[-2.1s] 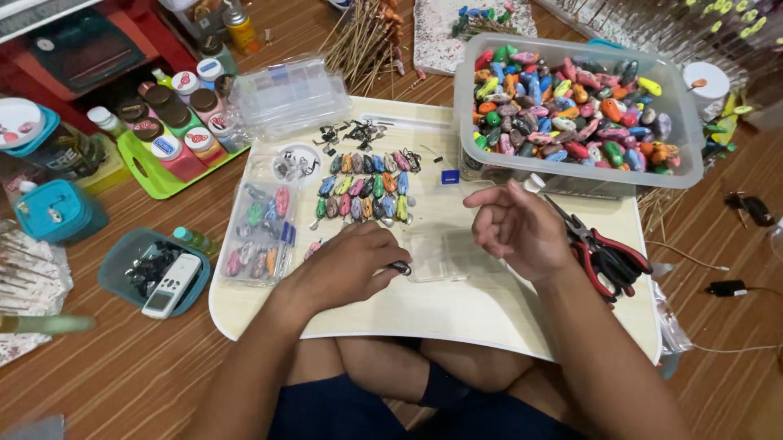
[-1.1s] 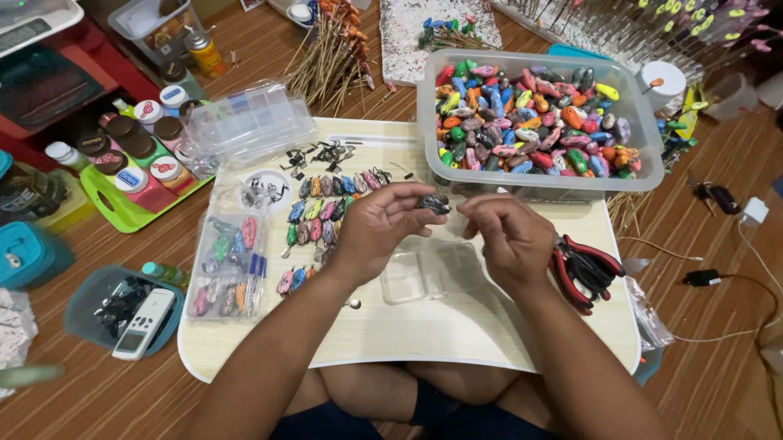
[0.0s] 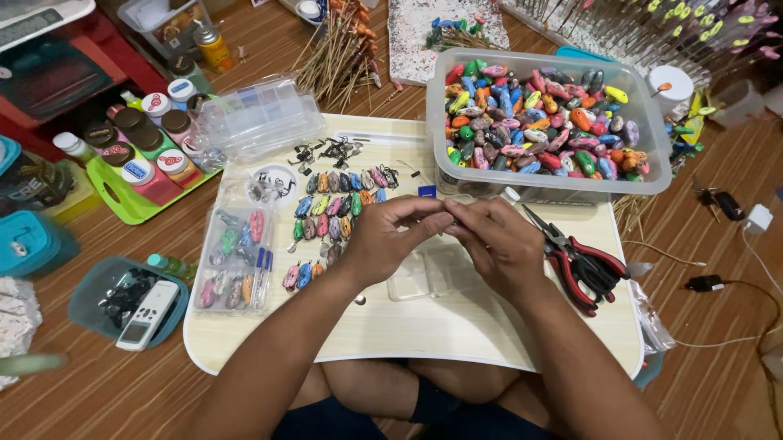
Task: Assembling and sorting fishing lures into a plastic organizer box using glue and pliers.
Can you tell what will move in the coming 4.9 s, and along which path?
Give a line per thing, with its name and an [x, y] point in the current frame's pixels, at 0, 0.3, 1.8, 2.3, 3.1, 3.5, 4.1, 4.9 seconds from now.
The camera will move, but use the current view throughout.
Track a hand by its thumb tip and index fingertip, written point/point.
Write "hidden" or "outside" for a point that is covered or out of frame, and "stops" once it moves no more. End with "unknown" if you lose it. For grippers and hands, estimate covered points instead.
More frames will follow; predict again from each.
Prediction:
black fishing lure: [458, 212] [461, 217] [467, 217] [457, 221] [427, 244] [402, 266] [402, 264] [410, 272]
brown fishing lure: [334, 254] [334, 254] [334, 254] [334, 254] hidden hidden [333, 257] [384, 247]
left hand: [449, 223]/[452, 212] [448, 222]/[451, 211] [435, 217]/[447, 219] [449, 234]/[455, 208] [410, 241]/[420, 221] [330, 255]/[338, 234] [336, 266]/[332, 247] [389, 263]/[394, 239]
right hand: [447, 220]/[447, 207] [450, 222]/[453, 204] [455, 225]/[446, 222] [480, 221]/[479, 214] [439, 244]/[437, 237] [415, 259]/[413, 252] [422, 264]/[418, 260] [432, 256]/[432, 232]

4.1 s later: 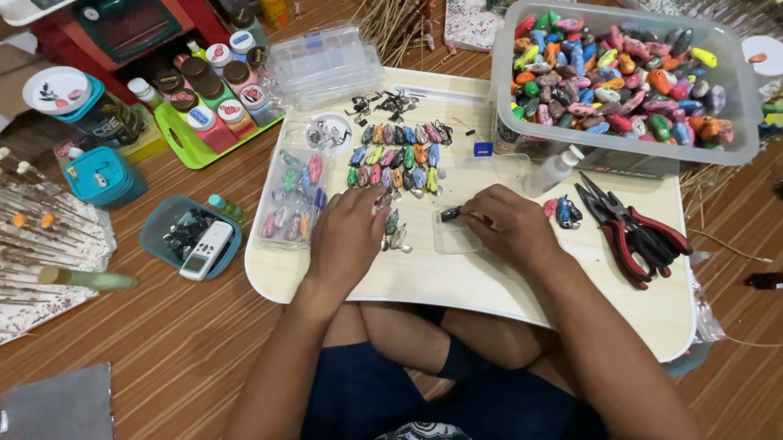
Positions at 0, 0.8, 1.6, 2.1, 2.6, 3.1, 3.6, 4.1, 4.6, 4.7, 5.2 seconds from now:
brown fishing lure: [384, 200] [438, 192] [487, 189] [487, 192] [489, 195] [495, 201] [494, 201] [495, 199] stops
left hand: [386, 210]/[384, 190] [442, 208]/[447, 185] [482, 202]/[486, 182] [481, 203]/[482, 185] [482, 204]/[488, 186] [483, 201]/[488, 185] [481, 194]/[489, 186] [480, 199]/[486, 193] [489, 206]/[490, 169] [498, 215]/[509, 186] [487, 206]/[490, 182]
right hand: [468, 219]/[465, 213] [484, 206]/[487, 181] [499, 193]/[497, 181] [499, 196]/[497, 191] [497, 199]/[501, 195] [491, 204]/[500, 187] [492, 209]/[504, 193] [492, 203]/[490, 191] [506, 197]/[501, 186] [505, 198]/[509, 192] [499, 202]/[502, 181]

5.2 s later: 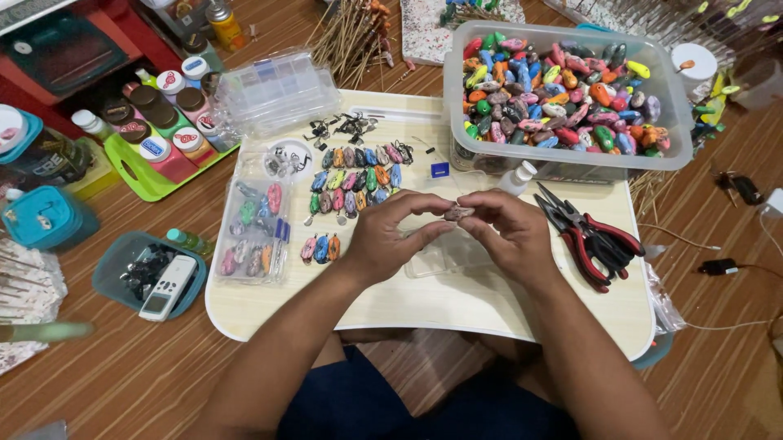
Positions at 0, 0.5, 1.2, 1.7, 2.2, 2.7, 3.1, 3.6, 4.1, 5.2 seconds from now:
brown fishing lure: [459, 213] [456, 231] stops
pink fishing lure: [308, 248] [308, 248] hidden hidden hidden hidden hidden [422, 207] [424, 206] [460, 201]
blue fishing lure: [322, 248] [322, 248] hidden hidden [344, 255] [373, 239] [398, 225] [433, 206] stops
orange fishing lure: [334, 247] [334, 247] [334, 247] [343, 246] [351, 245] [382, 227] [407, 212] [440, 193] stops
gray-green fishing lure: hidden hidden [356, 255] [356, 255] [374, 250] [383, 241] [447, 201] [451, 206] [451, 206] hidden
left hand: [447, 227]/[446, 203] [424, 202]/[418, 180] [339, 207]/[347, 194] [357, 275]/[334, 235] [379, 270]/[368, 240] [386, 264]/[383, 232] [440, 222]/[449, 193] [435, 224]/[434, 185] [423, 213]/[424, 198] [455, 206]/[450, 171]
right hand: [459, 221]/[460, 200] [469, 242]/[466, 227] [464, 242]/[456, 231] [453, 231]/[449, 222] [455, 229]/[453, 222] [473, 207]/[470, 202] [471, 232]/[467, 191] [471, 242]/[465, 189] [467, 235]/[467, 189] [465, 207]/[467, 196]

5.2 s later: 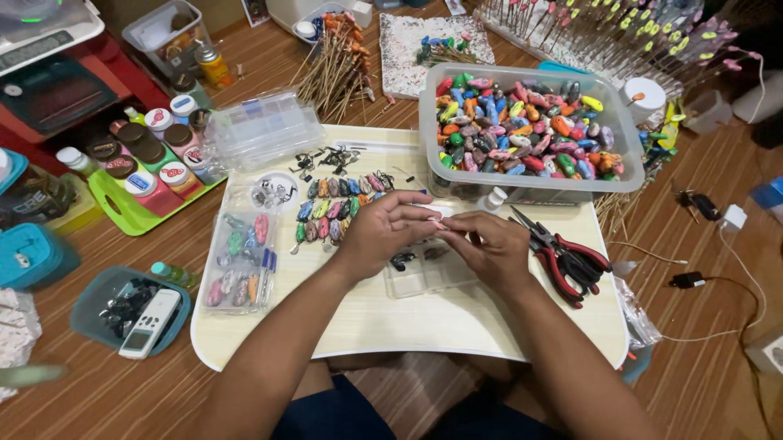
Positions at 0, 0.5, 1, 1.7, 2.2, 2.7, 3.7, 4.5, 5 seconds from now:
pink fishing lure: [439, 225] [443, 228] [441, 225] [441, 226] [448, 226] [447, 225] [439, 242] [424, 256] [414, 266]
small white glue bottle: [491, 203] [491, 203] [491, 203] [491, 203] [491, 203] [491, 203] [491, 203] [491, 203] [483, 217]
left hand: [434, 230]/[429, 197] [435, 233]/[429, 201] [431, 225]/[435, 213] [423, 222]/[434, 227] [442, 235]/[448, 218] [436, 232]/[440, 218] [417, 209]/[419, 186] [414, 237]/[413, 227] [419, 228]/[418, 218]
right hand: [444, 231]/[446, 220] [440, 232]/[448, 224] [442, 231]/[442, 219] [442, 232]/[432, 233] [454, 233]/[458, 220] [445, 231]/[453, 211] [439, 251]/[436, 236] [420, 266]/[415, 260] [489, 204]/[493, 201]

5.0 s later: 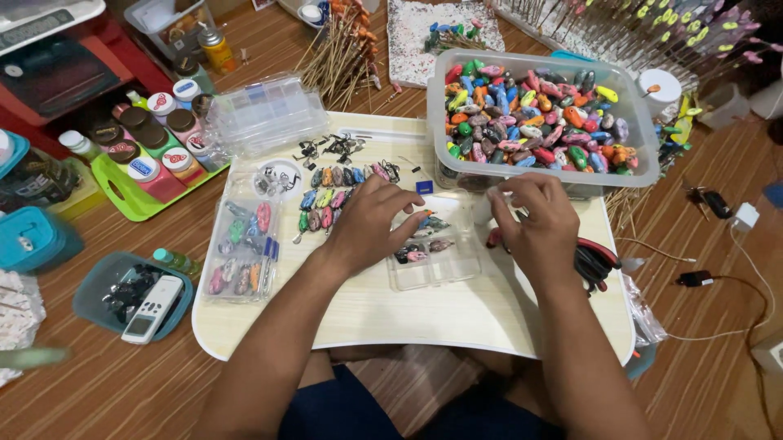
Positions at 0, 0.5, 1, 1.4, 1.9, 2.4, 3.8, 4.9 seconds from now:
blue fishing lure: [415, 224] [415, 224] [415, 224] [415, 224] [416, 222] [416, 221] [453, 223] [452, 221]
small white glue bottle: [488, 205] [495, 200] [437, 190] [432, 184] [484, 197] [499, 197] stops
left hand: [423, 216]/[421, 205] [427, 209]/[430, 195] [431, 204]/[419, 168] [420, 194]/[409, 165] [431, 208]/[430, 184] [413, 235]/[412, 216] [442, 226]/[450, 214] [438, 219]/[450, 217]
right hand: [494, 192]/[499, 189] [507, 188]/[514, 173] [477, 204]/[474, 184] [474, 205]/[474, 180] [502, 189]/[519, 173] [505, 189]/[514, 178] [453, 227]/[459, 214] [449, 233]/[446, 227]

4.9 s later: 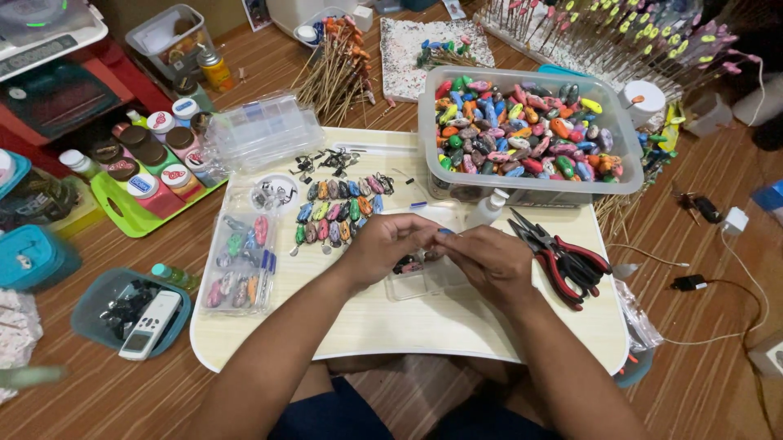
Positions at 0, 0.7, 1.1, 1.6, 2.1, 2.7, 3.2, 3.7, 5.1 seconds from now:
blue fishing lure: [445, 232] [452, 235] [453, 249] [447, 256] [441, 262] [441, 262] [441, 262] [441, 262] hidden
orange fishing lure: hidden hidden hidden [417, 230] [419, 230] [436, 236] [452, 241] [456, 238] [400, 283]
left hand: [433, 230]/[444, 228] [432, 226]/[432, 212] [417, 224]/[422, 209] [413, 226]/[415, 215] [416, 238]/[411, 228] [442, 243]/[444, 231] [439, 239]/[444, 230] [439, 236]/[447, 230] [412, 228]/[414, 213]
right hand: [443, 244]/[440, 238] [458, 231]/[460, 228] [455, 256]/[456, 243] [450, 267]/[449, 256] [458, 265]/[454, 257] [443, 246]/[440, 230] [443, 244]/[447, 230] [444, 240]/[449, 225] [411, 283]/[411, 274]

